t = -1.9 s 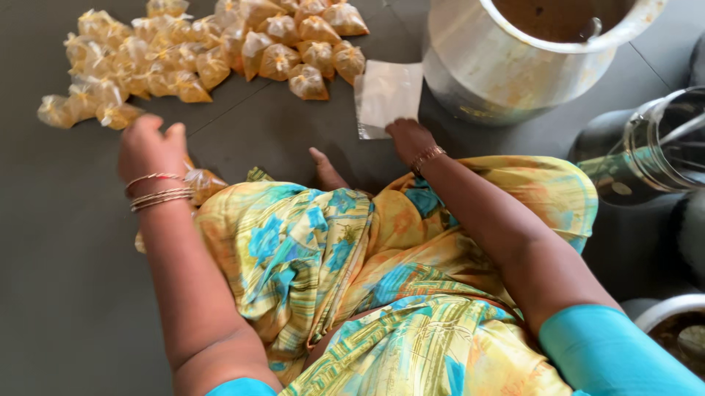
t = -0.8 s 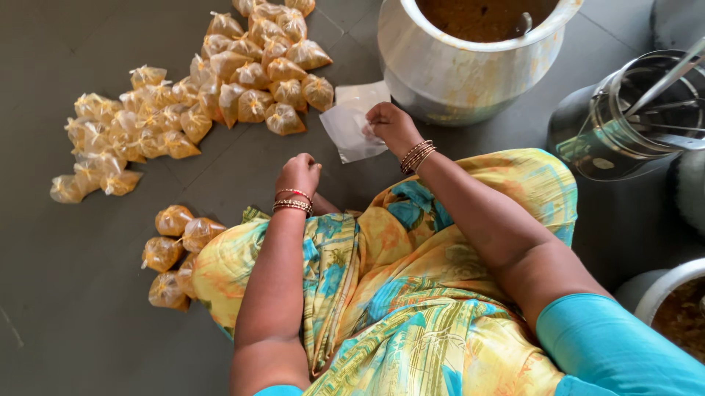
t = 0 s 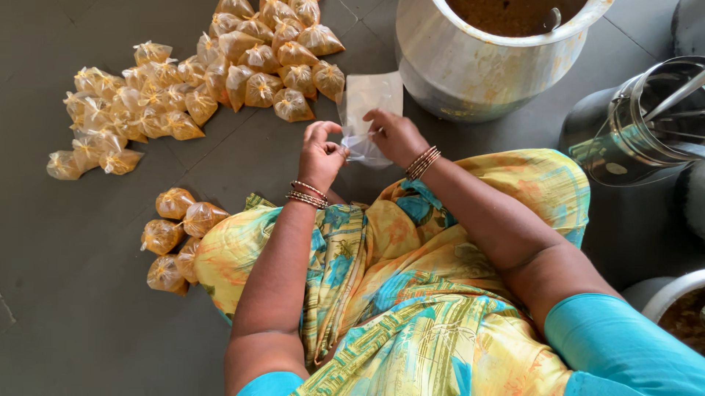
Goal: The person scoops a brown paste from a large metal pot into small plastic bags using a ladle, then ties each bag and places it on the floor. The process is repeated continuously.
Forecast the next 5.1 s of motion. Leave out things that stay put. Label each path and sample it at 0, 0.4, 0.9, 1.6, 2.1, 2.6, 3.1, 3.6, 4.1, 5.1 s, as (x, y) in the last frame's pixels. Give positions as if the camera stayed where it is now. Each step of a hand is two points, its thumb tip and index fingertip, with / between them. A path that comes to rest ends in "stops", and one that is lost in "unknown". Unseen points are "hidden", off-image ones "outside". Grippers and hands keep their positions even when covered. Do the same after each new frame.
small clear plastic bag: (366, 146) (341, 144) (332, 137) (338, 142) (341, 140) (338, 131) (335, 129) (335, 143) (356, 128) (382, 151)
left hand: (347, 152)/(341, 133) (332, 145)/(328, 133) (333, 150)/(333, 133) (334, 151)/(325, 139) (327, 144)/(323, 137) (306, 125)/(308, 122) (298, 132)/(295, 119) (311, 126)/(307, 114) (344, 146)/(327, 125) (381, 182)/(380, 150)
right hand: (371, 136)/(365, 120) (358, 155)/(347, 135) (354, 146)/(359, 129) (362, 150)/(352, 126) (372, 143)/(366, 122) (363, 139)/(360, 120) (380, 120)/(377, 111) (357, 142)/(355, 132) (385, 130)/(392, 108) (436, 169)/(431, 145)

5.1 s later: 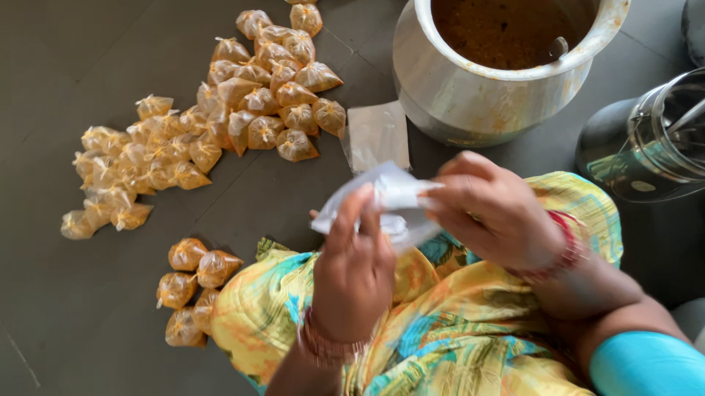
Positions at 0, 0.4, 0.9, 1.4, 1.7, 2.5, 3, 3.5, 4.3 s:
small clear plastic bag: (380, 206) (394, 190) (376, 177) (360, 176) (361, 175) (372, 166) (401, 5) outside outside
steel ladle: (559, 48) (559, 48) (559, 48) hidden hidden (472, 42) (523, 17) outside outside
left hand: (383, 234)/(377, 206) (383, 208)/(377, 171) (369, 197)/(365, 166) (365, 191)/(357, 161) (367, 193)/(358, 161) (365, 178)/(362, 148) (382, 19)/outside outside outside
right hand: (437, 215)/(428, 195) (426, 176)/(404, 165) (396, 171)/(383, 146) (519, 53)/(530, 43) (545, 9)/(550, 4) (503, 26)/(508, 14) (579, 35)/(586, 24) outside outside

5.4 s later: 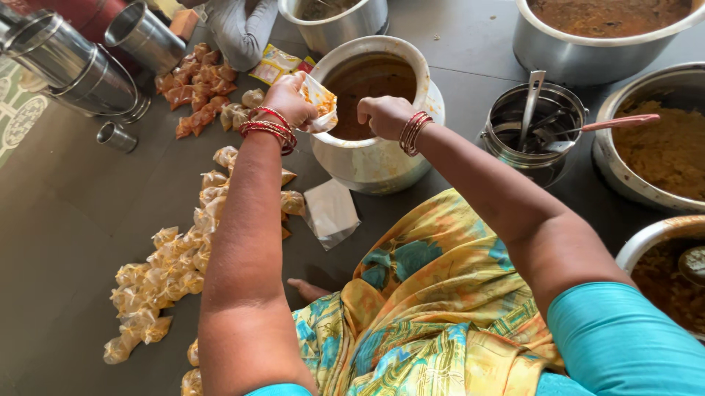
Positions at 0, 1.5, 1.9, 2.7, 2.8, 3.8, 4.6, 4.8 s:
small clear plastic bag: (319, 106) (338, 100) (336, 93) (336, 106) (337, 105) (319, 158) (328, 234) (332, 246)
steel ladle: hidden (378, 70) (412, 55) hidden hidden (404, 107) stops
left hand: (313, 114)/(305, 73) (335, 88)/(332, 68) (334, 91)/(317, 61) (336, 107)/(322, 70) (338, 107)/(324, 71) (317, 160)/(301, 123) (319, 250)/(312, 221) (322, 256)/(320, 232)
right hand: (376, 118)/(366, 117) (444, 87)/(445, 83) (458, 64)/(458, 49) (360, 92)/(349, 91) (359, 92)/(348, 93) (324, 142)/(319, 134) (339, 215)/(344, 215) (345, 221)/(349, 220)

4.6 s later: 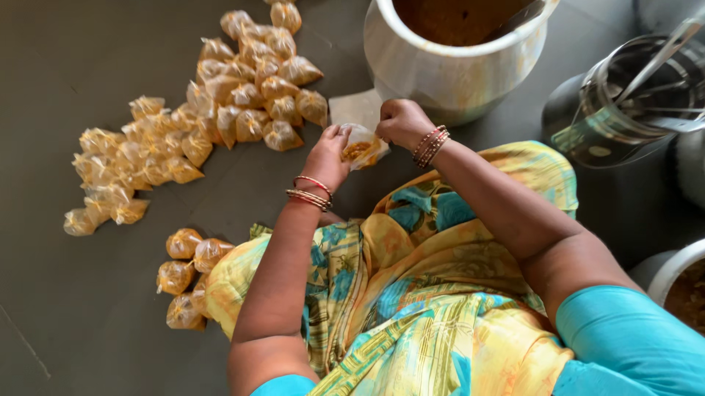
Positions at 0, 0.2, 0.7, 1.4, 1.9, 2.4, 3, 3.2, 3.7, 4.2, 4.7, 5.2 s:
small clear plastic bag: (362, 147) (357, 164) (346, 167) (352, 168) (359, 168) (352, 171) (352, 170) (347, 175) (348, 174) (354, 164) (359, 164) (370, 170)
left hand: (347, 162)/(349, 127) (344, 171)/(349, 145) (330, 164)/(338, 140) (343, 162)/(339, 144) (353, 185)/(354, 153) (321, 193)/(335, 178) (338, 160)/(333, 158) (333, 156)/(329, 155) (337, 150)/(332, 146) (327, 160)/(327, 155) (340, 165)/(339, 160) (343, 171)/(348, 164)
right hand: (381, 130)/(386, 132) (378, 141)/(382, 141) (360, 165)/(357, 161) (367, 156)/(365, 146) (371, 156)/(365, 148) (374, 154)/(368, 145) (367, 158)/(367, 148) (369, 166)/(365, 156) (360, 158)/(359, 156) (376, 151)/(382, 146) (381, 146)/(383, 144) (381, 145)/(377, 144)

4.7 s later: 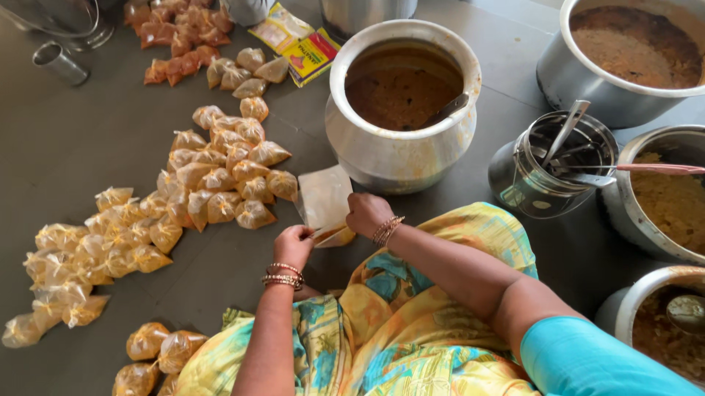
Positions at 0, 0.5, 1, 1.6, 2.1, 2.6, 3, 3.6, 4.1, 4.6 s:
small clear plastic bag: (334, 235) (344, 240) (336, 236) (338, 245) (344, 243) (341, 257) (339, 242) (333, 238) (347, 262) (339, 238)
left hand: (315, 238)/(313, 233) (318, 243)/(322, 236) (312, 243)/(311, 220) (316, 242)/(317, 242) (324, 240)/(319, 242) (322, 240)/(316, 251) (299, 221)/(301, 228) (303, 227)/(303, 235) (322, 242)/(318, 256) (321, 232)/(319, 237)
right hand: (353, 217)/(354, 214) (353, 215)/(349, 214) (349, 213)/(345, 215) (351, 236)/(347, 231) (352, 234)/(362, 231) (351, 243)/(369, 239) (345, 214)/(344, 212) (353, 216)/(357, 212) (359, 246)/(362, 244) (357, 236)/(359, 233)

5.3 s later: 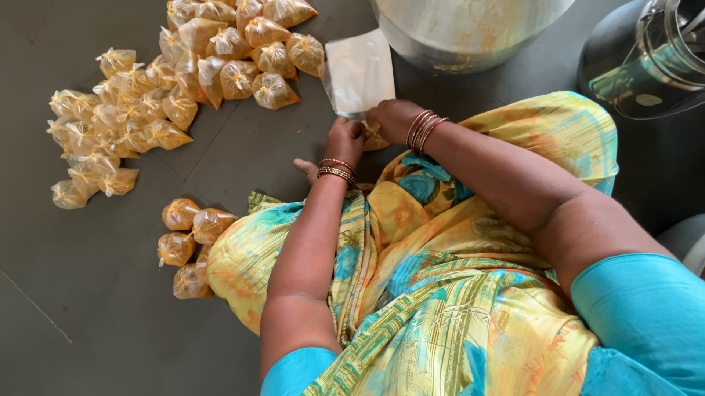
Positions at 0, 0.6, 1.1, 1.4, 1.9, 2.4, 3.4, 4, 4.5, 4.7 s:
small clear plastic bag: (373, 135) (370, 129) (368, 129) (369, 133) (369, 128) (361, 117) (312, 20) (365, 135) (376, 124) (370, 134)
left hand: (367, 131)/(363, 128) (352, 127)/(350, 129) (355, 126)/(349, 123) (364, 131)/(362, 120) (352, 132)/(355, 129) (342, 104)/(344, 115) (310, 89)/(311, 97) (338, 115)/(332, 113) (367, 124)/(361, 106) (366, 120)/(362, 114)
right hand: (380, 130)/(375, 123) (380, 118)/(386, 113) (377, 126)/(371, 114) (373, 125)/(371, 119) (384, 119)/(382, 114) (373, 97)/(370, 97) (371, 68)/(374, 61) (365, 102)/(362, 98) (366, 104)/(364, 101) (367, 101)/(359, 91)

